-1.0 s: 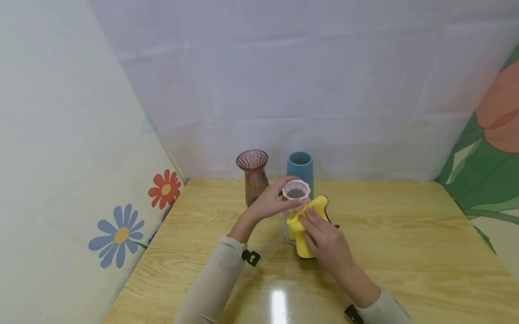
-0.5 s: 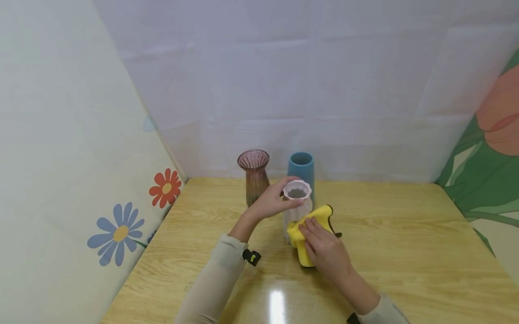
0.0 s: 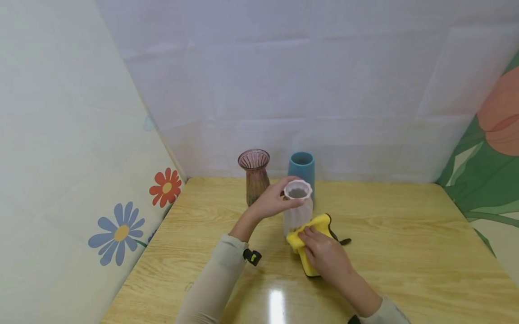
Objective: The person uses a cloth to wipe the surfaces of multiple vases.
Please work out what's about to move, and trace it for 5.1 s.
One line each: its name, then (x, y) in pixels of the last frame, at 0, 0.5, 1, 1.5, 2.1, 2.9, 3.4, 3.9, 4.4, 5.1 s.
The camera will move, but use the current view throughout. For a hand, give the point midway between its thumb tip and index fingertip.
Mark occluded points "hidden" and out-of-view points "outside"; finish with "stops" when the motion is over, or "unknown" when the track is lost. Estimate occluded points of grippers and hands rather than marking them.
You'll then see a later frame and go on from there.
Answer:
yellow cloth: (308, 241) (309, 250) (309, 221) (304, 225) (303, 232) (305, 242) (314, 242) (306, 224) (307, 229) (309, 237)
right hand: (293, 240) (298, 238) (301, 214) (292, 220) (291, 230) (289, 241) (305, 226) (299, 217) (298, 223) (298, 231)

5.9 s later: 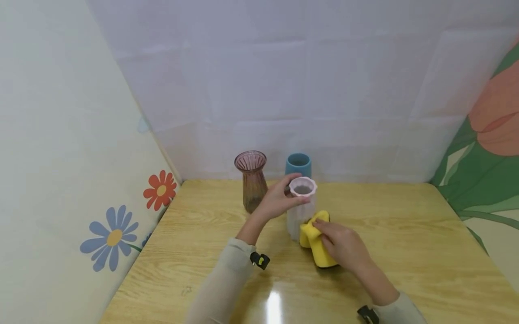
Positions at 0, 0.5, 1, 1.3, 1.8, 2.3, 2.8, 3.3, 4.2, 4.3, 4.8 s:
pale pink ribbed vase: (300, 212) (306, 209) (313, 206) (320, 204) (331, 198) (335, 192) (336, 189) (337, 190) (340, 186) stops
yellow cloth: (319, 239) (324, 237) (332, 229) (339, 220) (347, 209) (351, 200) (353, 198) (355, 201) (379, 220) (383, 222) (388, 238)
left hand: (297, 186) (304, 184) (314, 181) (321, 178) (333, 170) (337, 164) (337, 161) (336, 163) (315, 194) (311, 196) (299, 206)
right hand: (308, 229) (316, 225) (329, 213) (339, 204) (347, 193) (351, 184) (353, 183) (357, 185) (377, 202) (378, 205) (380, 225)

